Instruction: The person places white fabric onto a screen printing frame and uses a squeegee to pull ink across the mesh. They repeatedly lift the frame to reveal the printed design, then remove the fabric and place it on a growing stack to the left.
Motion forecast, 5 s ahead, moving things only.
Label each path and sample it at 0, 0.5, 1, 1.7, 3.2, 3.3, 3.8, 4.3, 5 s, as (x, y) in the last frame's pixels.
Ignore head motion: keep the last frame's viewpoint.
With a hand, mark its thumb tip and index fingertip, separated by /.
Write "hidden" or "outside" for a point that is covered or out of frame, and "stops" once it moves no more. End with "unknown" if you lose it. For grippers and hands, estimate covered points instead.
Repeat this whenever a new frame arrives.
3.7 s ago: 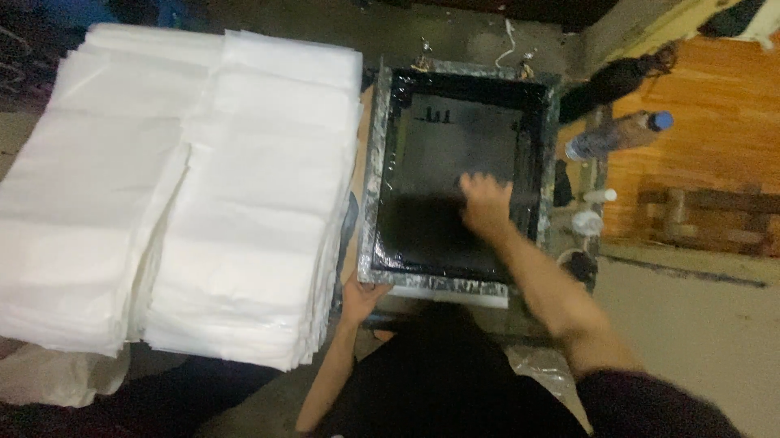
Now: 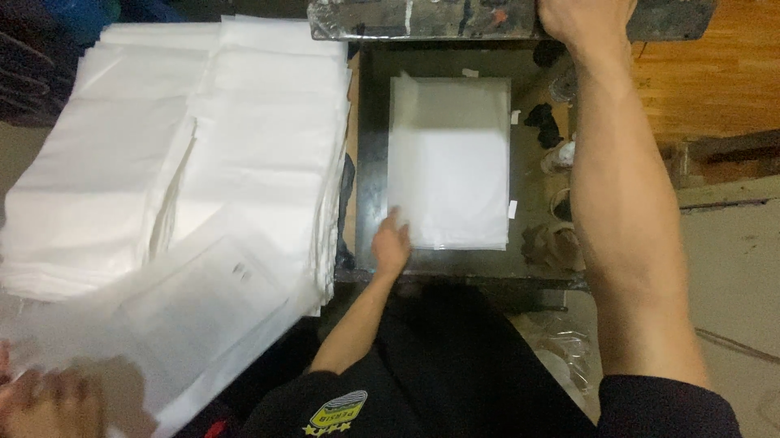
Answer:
screen printing frame: hidden hidden (491, 44) (450, 166) (446, 148) (456, 128) (478, 78) (459, 124) (446, 157)
black squeegee: hidden hidden (565, 3) (454, 103) (459, 210) (472, 161) (557, 38) (490, 156) (452, 225)
white fabric sheet: (448, 163) (443, 163) (447, 161) hidden hidden (427, 232) (438, 191) (270, 200) (270, 200)
left hand: (404, 227)/(396, 208) (384, 222)/(377, 218) (396, 222)/(381, 216) (390, 277)/(371, 253) (385, 243)/(357, 235) (375, 200)/(344, 187) (396, 239)/(389, 237) (166, 243)/(133, 229) (346, 236)/(365, 241)

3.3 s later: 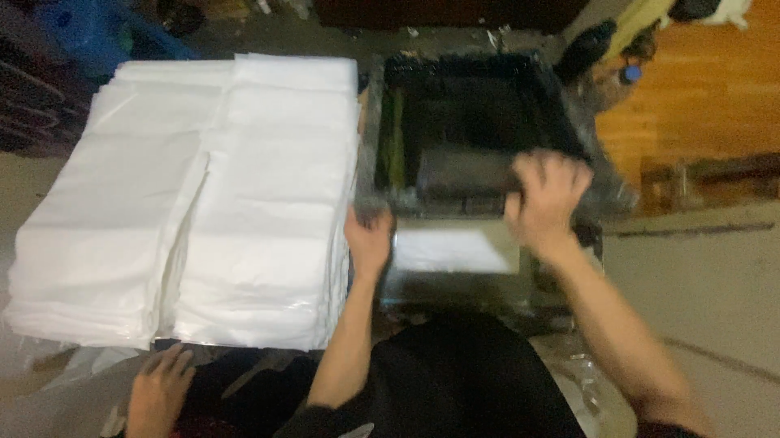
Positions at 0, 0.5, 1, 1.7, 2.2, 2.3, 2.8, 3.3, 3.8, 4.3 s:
screen printing frame: (481, 140) (512, 87) (484, 137) (464, 172) (452, 189) (451, 184) (513, 126) (501, 115) (489, 105) (472, 187)
black squeegee: (500, 173) (596, 46) (517, 168) (470, 240) (458, 156) (466, 204) (580, 103) (552, 64) (522, 24) (493, 231)
white fabric sheet: (453, 246) (458, 205) (288, 215) (288, 215) hidden hidden hidden hidden hidden hidden
white fabric sheet: hidden hidden (457, 210) (457, 210) (457, 210) (457, 210) (457, 210) (423, 230) (248, 253) outside
left hand: (397, 214)/(363, 201) (415, 254)/(407, 252) (182, 259)/(149, 244) (363, 252)/(381, 257) (360, 275)/(372, 276) (360, 271)/(371, 282) (409, 245)/(402, 235) (342, 250)/(342, 243) (162, 293)/(161, 295) (396, 270)/(377, 254)
right hand: (510, 196)/(515, 171) (530, 51)/(565, 24) unknown

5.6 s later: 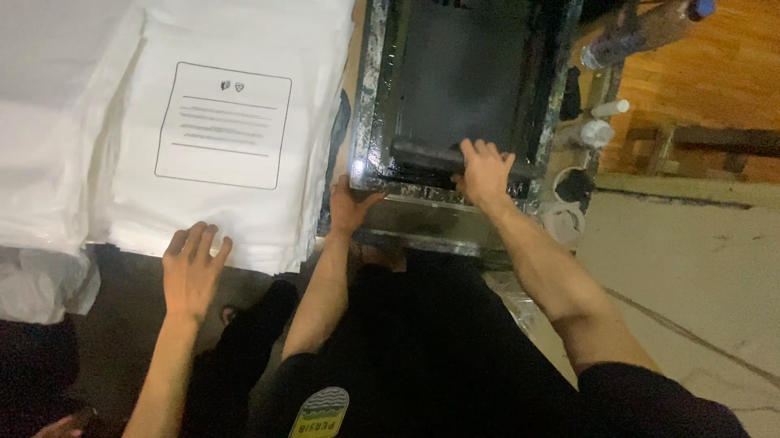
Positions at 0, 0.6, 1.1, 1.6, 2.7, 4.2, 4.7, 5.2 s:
screen printing frame: (463, 91) (459, 113) (508, 72) outside outside hidden hidden hidden
black squeegee: (463, 159) (475, 102) (549, 49) hidden hidden hidden hidden hidden
white fabric sheet: (509, 147) (509, 147) (509, 147) (459, 132) outside hidden hidden hidden
bunch of blank white fabric sheets: hidden hidden hidden hidden (216, 46) (173, 53) (163, 44) (179, 35)
left hand: (383, 195)/(355, 179) (380, 230)/(350, 214) (344, 119)/(344, 104) (391, 185)/(387, 186) (250, 166)/(230, 162) (158, 124)/(147, 143) (151, 115)/(132, 154) (158, 103)/(160, 133)
right hand: (460, 177)/(464, 152) (471, 112)/(477, 85) (551, 99)/(588, 56) outside outside unknown

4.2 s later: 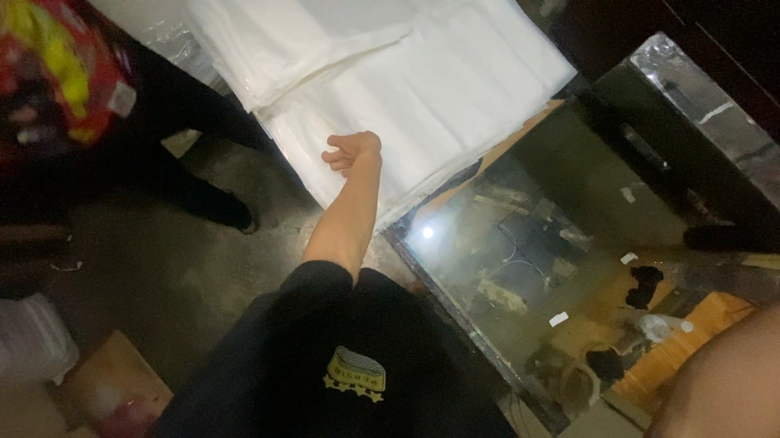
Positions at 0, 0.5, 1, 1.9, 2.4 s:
bunch of blank white fabric sheets: (408, 109) (410, 103) (416, 101) (406, 122) (413, 44)
left hand: (360, 136)/(343, 140) (363, 129)/(330, 140) (367, 124)/(348, 138) (357, 124)/(321, 136) (354, 52)/(338, 1)

